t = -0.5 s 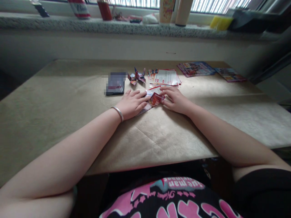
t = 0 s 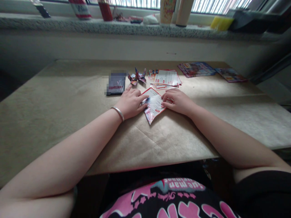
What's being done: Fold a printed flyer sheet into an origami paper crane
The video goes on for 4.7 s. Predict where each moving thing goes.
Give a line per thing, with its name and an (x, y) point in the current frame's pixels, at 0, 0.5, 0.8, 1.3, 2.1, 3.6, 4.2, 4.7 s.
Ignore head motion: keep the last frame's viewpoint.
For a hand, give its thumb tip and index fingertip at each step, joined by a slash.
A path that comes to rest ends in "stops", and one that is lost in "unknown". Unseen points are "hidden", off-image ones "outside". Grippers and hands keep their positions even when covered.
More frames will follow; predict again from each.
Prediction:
square printed flyer sheet: (153, 105) (153, 106) (152, 105) (153, 105) (151, 103) (152, 97) (152, 96) (153, 99)
left hand: (148, 105)/(148, 97) (148, 102)/(148, 89) (142, 95)/(145, 92) (147, 109)/(152, 105) (133, 104)/(132, 107) (137, 101)/(130, 104) (139, 102)/(141, 104) (141, 106)/(144, 106)
right hand: (161, 104)/(163, 104) (160, 110)/(156, 99) (160, 110)/(157, 99) (161, 107)/(156, 103) (170, 105)/(168, 106) (166, 102)/(172, 103) (169, 102)/(168, 104) (169, 103)/(167, 105)

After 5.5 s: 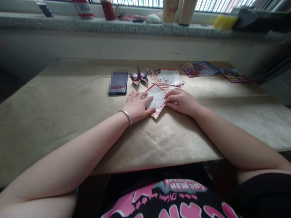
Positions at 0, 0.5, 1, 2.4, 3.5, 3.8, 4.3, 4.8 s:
square printed flyer sheet: (156, 100) (157, 99) (157, 98) (158, 100) (161, 109) (162, 109) (158, 101) (157, 102)
left hand: (155, 109)/(152, 98) (158, 111)/(157, 100) (158, 111)/(158, 100) (160, 116)/(160, 103) (159, 116)/(164, 98) (159, 111)/(163, 98) (154, 103)/(155, 90) (156, 106)/(157, 95)
right hand: (165, 104)/(165, 106) (164, 102)/(164, 102) (166, 98)/(167, 97) (165, 95)/(173, 97) (169, 109)/(170, 109) (168, 109)/(168, 106) (165, 106)/(162, 100) (161, 105)/(160, 100)

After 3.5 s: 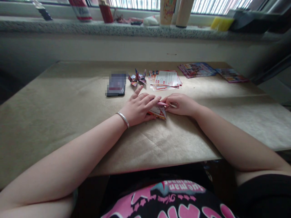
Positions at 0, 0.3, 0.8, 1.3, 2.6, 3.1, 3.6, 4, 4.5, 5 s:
square printed flyer sheet: (159, 110) (160, 110) (156, 102) (155, 103) (156, 97) (156, 98) (156, 99) (156, 98) (157, 96) (157, 96)
left hand: (156, 117)/(161, 99) (156, 112)/(161, 99) (152, 104)/(153, 91) (154, 107)/(154, 96) (155, 100)/(151, 99) (156, 100)/(152, 102) (155, 100)/(151, 102) stops
right hand: (166, 110)/(168, 110) (166, 110)/(166, 107) (162, 107)/(160, 101) (158, 106)/(157, 101) (161, 98)/(161, 99) (161, 100)/(160, 100) (160, 101)/(159, 101) (158, 101)/(159, 104) (158, 102)/(157, 104) (161, 101)/(160, 102)

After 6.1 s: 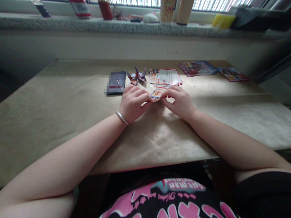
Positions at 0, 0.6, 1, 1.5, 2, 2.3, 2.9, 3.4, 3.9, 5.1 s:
square printed flyer sheet: (156, 96) (158, 95) (158, 95) (156, 92) (155, 94) (158, 101) (157, 101) (155, 100) (155, 98) (156, 104)
left hand: (155, 101)/(150, 102) (153, 104)/(153, 106) (151, 106)/(156, 100) (148, 100)/(139, 75) (150, 106)/(153, 98) (154, 117)/(156, 109) (156, 114)/(157, 109) (157, 114)/(156, 109) (157, 112)/(157, 109) (160, 119)/(159, 88)
right hand: (164, 99)/(162, 99) (165, 94)/(167, 85) (168, 88)/(170, 89) (169, 94)/(172, 94) (166, 98)/(170, 98) (170, 100)/(169, 100) (164, 108)/(163, 107) (161, 103)/(163, 103) (163, 98)/(165, 98) (159, 100)/(166, 99)

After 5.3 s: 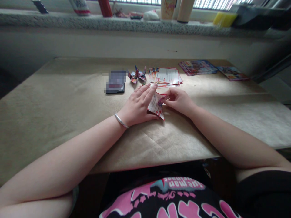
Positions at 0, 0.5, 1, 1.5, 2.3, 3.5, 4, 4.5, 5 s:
square printed flyer sheet: (156, 104) (156, 102) (155, 102) (155, 100) (154, 95) (159, 88) (157, 92) (157, 91) (157, 89)
left hand: (159, 119)/(158, 86) (156, 113)/(160, 91) (156, 109)/(157, 96) (157, 103)/(155, 99) (161, 102)/(156, 98) (155, 96)/(152, 96) (157, 98)/(152, 99) stops
right hand: (159, 101)/(164, 100) (160, 103)/(162, 101) (160, 108)/(158, 101) (156, 104)/(159, 100) (158, 99)/(161, 101) (161, 96)/(159, 95) (158, 98)/(160, 98) (159, 98)/(160, 100) (156, 100)/(158, 101)

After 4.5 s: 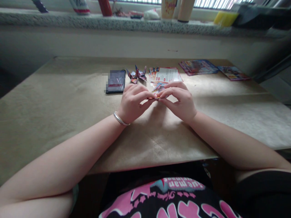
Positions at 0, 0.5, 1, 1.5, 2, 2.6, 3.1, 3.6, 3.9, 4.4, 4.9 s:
square printed flyer sheet: (157, 91) (157, 89) (157, 89) (156, 89) (156, 89) (157, 89) (157, 87) (158, 86) (157, 83) (157, 92) (157, 93)
left hand: (157, 99)/(152, 99) (157, 100)/(152, 101) (156, 99)/(151, 100) (155, 99)/(152, 99) (156, 100)/(151, 101) (154, 99)/(150, 100) (152, 97)/(149, 97) (156, 99)/(151, 98) (147, 94)/(149, 94) (147, 98)/(151, 101) (146, 96)/(145, 96)
right hand: (159, 98)/(160, 100) (156, 100)/(158, 101) (156, 99)/(158, 100) (158, 98)/(158, 100) (160, 97)/(160, 99) (160, 97)/(159, 98) (163, 94)/(162, 94) (161, 95)/(159, 98) (164, 93)/(165, 94) (166, 92)/(168, 80) (169, 99)/(168, 100)

